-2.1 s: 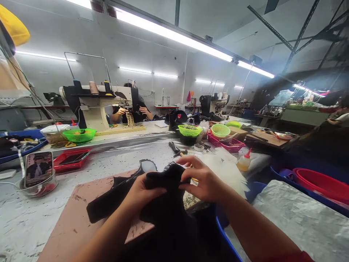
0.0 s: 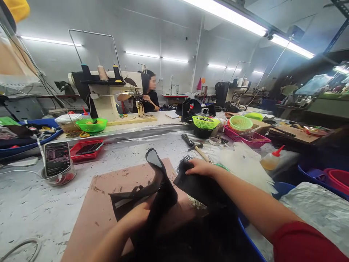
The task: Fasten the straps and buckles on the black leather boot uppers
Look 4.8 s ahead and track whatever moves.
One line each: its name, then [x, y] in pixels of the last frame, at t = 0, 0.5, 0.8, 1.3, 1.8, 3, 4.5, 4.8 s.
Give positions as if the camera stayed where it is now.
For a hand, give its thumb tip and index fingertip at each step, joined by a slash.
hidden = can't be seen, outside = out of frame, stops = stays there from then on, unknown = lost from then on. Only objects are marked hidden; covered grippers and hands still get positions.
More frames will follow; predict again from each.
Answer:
black leather boot upper: [162, 198] [142, 216] [123, 226] [121, 229] [78, 240] [162, 216] [150, 216] [154, 238]
right hand: [187, 174]/[183, 172] [145, 209]/[142, 202] [126, 210]/[113, 198] [140, 198]/[137, 184] outside [188, 222]/[187, 225] [166, 208]/[171, 204] [176, 234]/[166, 221]

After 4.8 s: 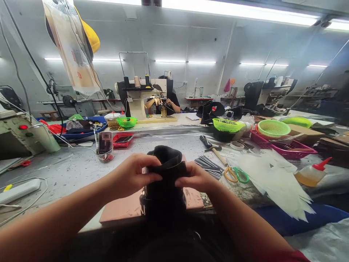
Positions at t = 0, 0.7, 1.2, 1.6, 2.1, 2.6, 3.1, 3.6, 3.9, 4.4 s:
black leather boot upper: [164, 186] [170, 186] [175, 184] [189, 190] [196, 194] [194, 197] [194, 200] [192, 199] [192, 195] [182, 186]
left hand: [160, 176]/[160, 178] [170, 173]/[170, 171] [170, 169]/[169, 169] [188, 179]/[188, 172] [187, 185]/[188, 183] [186, 187]/[183, 186] [188, 179]/[183, 182] [190, 177]/[183, 180] [187, 173]/[180, 173] [188, 161]/[180, 154]
right hand: [177, 185]/[173, 181] [180, 183]/[181, 161] [187, 173]/[196, 169] [204, 185]/[213, 182] [216, 191]/[219, 191] [219, 191]/[211, 192] [211, 193]/[204, 188] [204, 187]/[198, 183] [198, 181]/[200, 177] [195, 165]/[203, 164]

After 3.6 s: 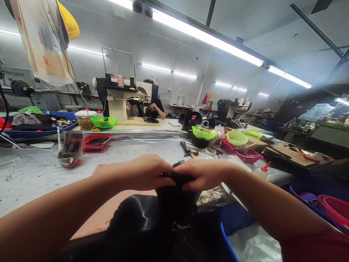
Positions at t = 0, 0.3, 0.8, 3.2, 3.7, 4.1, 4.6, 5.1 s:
black leather boot upper: [172, 204] [172, 200] [162, 191] [155, 168] [160, 167] [140, 187] stops
left hand: [171, 181]/[164, 186] [168, 178]/[161, 178] [170, 166]/[163, 159] unknown
right hand: [183, 191]/[178, 187] [178, 185]/[180, 182] [176, 170]/[183, 169] [142, 216]/[137, 206] [178, 166]/[174, 169] [168, 166]/[167, 168] [155, 174]/[156, 173] [153, 170]/[152, 164]

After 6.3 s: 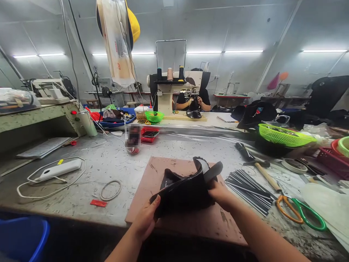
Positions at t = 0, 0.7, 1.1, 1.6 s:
left hand: [161, 194]/[166, 191] [159, 188]/[164, 184] stops
right hand: [198, 193]/[192, 181] [202, 190]/[202, 189] [210, 194]/[211, 195] [204, 199]/[212, 196]

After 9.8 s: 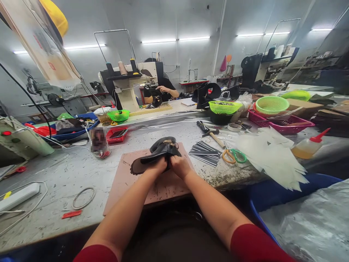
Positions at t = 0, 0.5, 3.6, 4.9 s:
black leather boot upper: [159, 154] [160, 155] [163, 145] [166, 164]
left hand: [166, 157]/[168, 155] [167, 159]/[169, 156] [157, 164]/[161, 160] [154, 183]/[163, 182]
right hand: [172, 159]/[173, 162] [172, 160]/[173, 161] [179, 147]/[175, 139] [184, 173]/[186, 173]

